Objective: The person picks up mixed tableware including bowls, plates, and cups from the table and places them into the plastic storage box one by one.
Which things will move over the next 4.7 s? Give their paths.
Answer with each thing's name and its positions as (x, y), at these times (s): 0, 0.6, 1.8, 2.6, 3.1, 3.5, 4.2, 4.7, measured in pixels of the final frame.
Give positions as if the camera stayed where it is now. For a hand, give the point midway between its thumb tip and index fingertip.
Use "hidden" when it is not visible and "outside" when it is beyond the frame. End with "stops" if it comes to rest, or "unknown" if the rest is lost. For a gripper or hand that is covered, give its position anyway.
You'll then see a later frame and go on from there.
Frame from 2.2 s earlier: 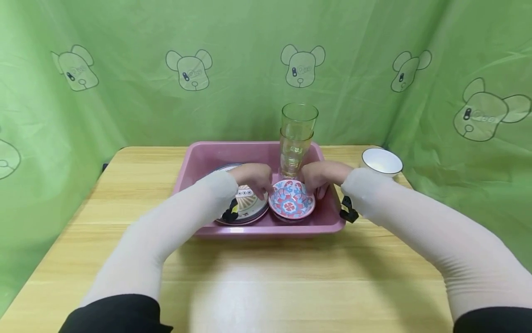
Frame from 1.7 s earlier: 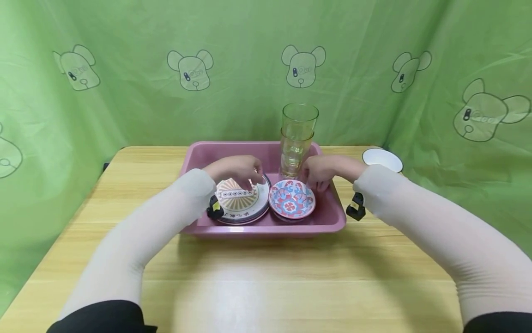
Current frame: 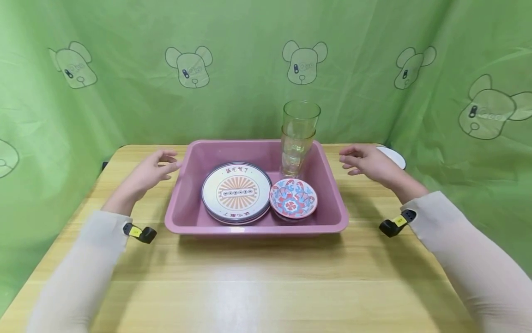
white bowl with dark rim: (393, 158) (393, 158) (393, 158) (379, 165) (379, 164) (376, 165) (368, 169) (366, 169)
left hand: (194, 159) (201, 170) (199, 166) stops
right hand: (352, 156) (385, 145) (418, 154) (402, 166) (400, 172) (400, 175) (396, 177) (395, 176)

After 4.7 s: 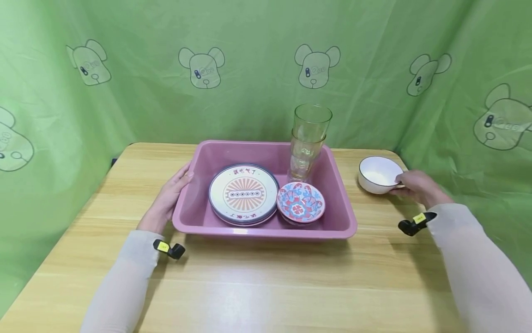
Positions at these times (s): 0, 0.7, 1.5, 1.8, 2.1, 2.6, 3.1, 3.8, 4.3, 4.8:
white bowl with dark rim: (380, 175) (381, 166) (367, 162) (361, 162) (353, 163) (341, 167) (328, 172) (309, 181) (305, 184) (303, 188)
left hand: (207, 166) (207, 166) (209, 167) (209, 166) (210, 160) (238, 150) (277, 153) (305, 167) (302, 178) (298, 185)
right hand: (405, 183) (408, 169) (394, 160) (388, 158) (380, 158) (368, 160) (353, 162) (335, 171) (331, 176) (328, 182)

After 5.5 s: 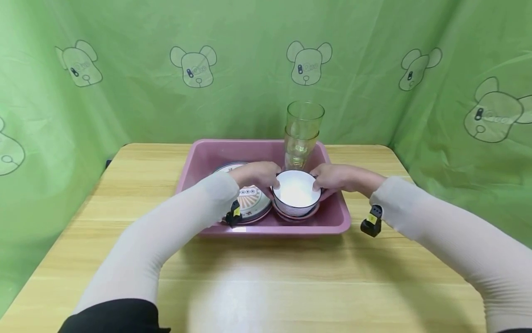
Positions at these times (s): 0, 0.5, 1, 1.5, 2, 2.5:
left hand: (289, 187) (288, 189) (292, 186) (290, 186) (278, 173) unknown
right hand: (322, 188) (323, 189) (322, 188) (324, 182) (331, 172) unknown

